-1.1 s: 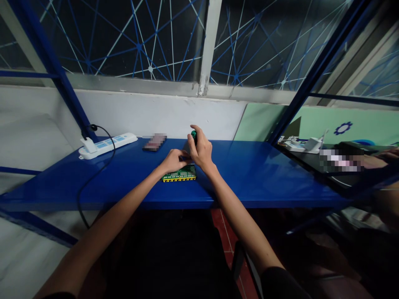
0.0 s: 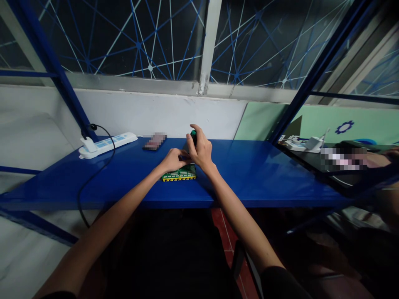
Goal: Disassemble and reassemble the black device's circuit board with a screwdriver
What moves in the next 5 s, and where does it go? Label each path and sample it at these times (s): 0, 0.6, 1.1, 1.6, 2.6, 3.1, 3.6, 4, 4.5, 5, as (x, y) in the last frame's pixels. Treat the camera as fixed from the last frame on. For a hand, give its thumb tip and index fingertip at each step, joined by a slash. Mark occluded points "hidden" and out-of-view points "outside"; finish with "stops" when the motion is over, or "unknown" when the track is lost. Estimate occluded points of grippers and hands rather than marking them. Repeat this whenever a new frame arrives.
left hand: (190, 162)/(193, 161) (192, 161)/(194, 160) (191, 161)/(193, 160) (189, 161)/(192, 162) (184, 155)/(185, 155) (181, 156)/(183, 156) (182, 156)/(183, 156) (182, 156)/(183, 154) (181, 157)/(180, 157) (181, 157)/(181, 156)
right hand: (189, 136)/(190, 124) (190, 136)/(190, 125) (190, 136)/(189, 125) (189, 137)/(189, 125) (187, 137)/(191, 130) (184, 139)/(188, 133) (185, 139)/(191, 127) (190, 134)/(195, 125) stops

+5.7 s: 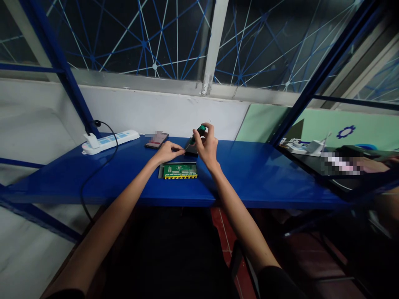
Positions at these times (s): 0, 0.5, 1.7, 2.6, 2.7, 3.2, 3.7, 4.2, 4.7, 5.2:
green and black screwdriver: (197, 138) (198, 137) (178, 132) (175, 137) stops
left hand: (185, 152)/(185, 154) (183, 156)/(185, 153) (175, 154)/(176, 153) (172, 159)/(173, 159) stops
right hand: (195, 132)/(200, 124) (196, 131)/(201, 124) (173, 127)/(176, 119) (171, 132)/(173, 124) (170, 133)/(173, 124) (172, 134)/(172, 124) (167, 138)/(170, 124) (171, 137)/(172, 124) stops

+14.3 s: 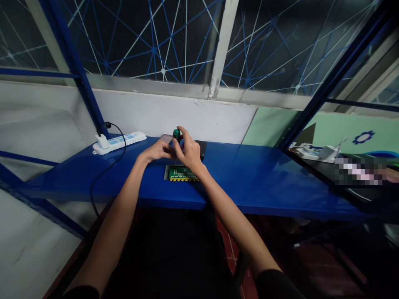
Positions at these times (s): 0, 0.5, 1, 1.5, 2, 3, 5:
green and black screwdriver: (176, 140) (177, 140) (178, 141) (178, 141) (178, 141) (184, 138) (219, 163)
green circuit board in black base: (183, 173) (183, 173) (183, 173) (183, 173) (183, 173) (183, 173) (217, 133)
left hand: (174, 159)/(174, 157) (174, 159)/(174, 157) (174, 159)/(175, 157) (174, 160)/(175, 157) (174, 159)/(176, 158) (177, 159)/(180, 158) (208, 128)/(208, 134)
right hand: (175, 140)/(178, 128) (176, 140)/(178, 128) (176, 140)/(178, 128) (176, 140)/(177, 128) (176, 140)/(177, 128) (184, 134)/(187, 123) (219, 130)/(225, 142)

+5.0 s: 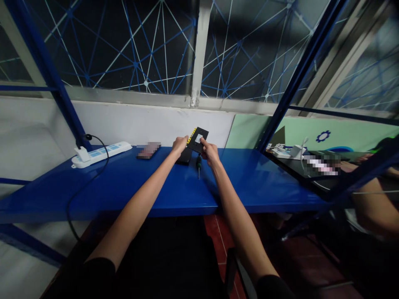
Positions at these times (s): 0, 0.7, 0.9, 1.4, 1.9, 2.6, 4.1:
green circuit board in black base: (198, 140) (203, 140) (193, 142) (183, 148) (182, 150) (182, 149) (179, 151)
black device cover: (184, 155) (179, 143) (172, 150) (174, 151) (176, 153) stops
left hand: (191, 135)/(191, 140) (181, 137)/(180, 142) (173, 141)/(176, 146) (175, 144)/(178, 145) (178, 145)/(181, 145) (177, 143)/(181, 145) (180, 144)/(182, 146)
right hand: (200, 136)/(206, 147) (206, 138)/(211, 148) (195, 140)/(201, 150) (186, 145)/(195, 154) (184, 145)/(193, 154) (184, 145)/(193, 155) (184, 148)/(191, 159)

